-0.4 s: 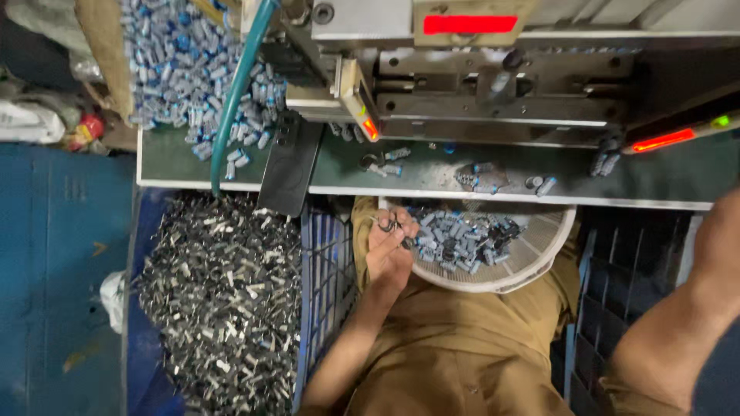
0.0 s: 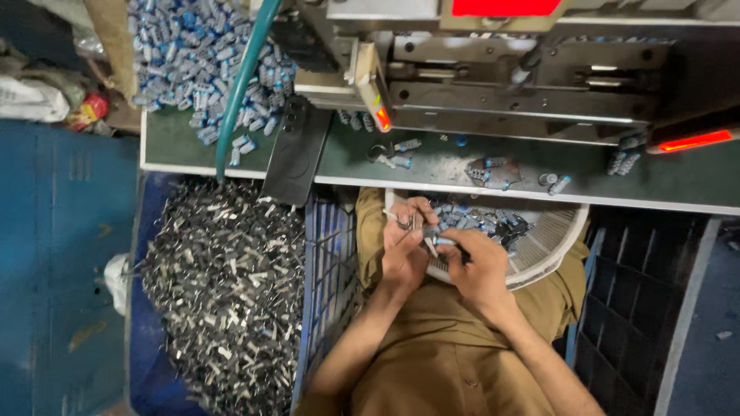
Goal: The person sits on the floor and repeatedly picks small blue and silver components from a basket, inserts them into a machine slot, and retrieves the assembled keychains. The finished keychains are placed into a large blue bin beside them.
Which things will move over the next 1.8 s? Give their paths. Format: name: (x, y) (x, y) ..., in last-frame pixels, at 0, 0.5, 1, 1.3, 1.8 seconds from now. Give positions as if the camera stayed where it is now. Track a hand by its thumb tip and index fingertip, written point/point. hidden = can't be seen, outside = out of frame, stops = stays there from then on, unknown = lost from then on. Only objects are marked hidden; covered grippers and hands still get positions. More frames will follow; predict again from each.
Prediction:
small blue and silver component: (441, 242) (457, 238) (556, 99) (530, 70) (517, 70)
bunch of black and silver metal clips: (408, 222) (429, 236) hidden hidden hidden
left hand: (420, 239)/(410, 218) (447, 247)/(438, 231) (234, 337)/(233, 229) (348, 281)/(351, 229) (430, 267)/(433, 244)
right hand: (445, 243)/(443, 227) (469, 239)/(469, 229) (567, 107)/(574, 103) (544, 76)/(532, 63) unknown

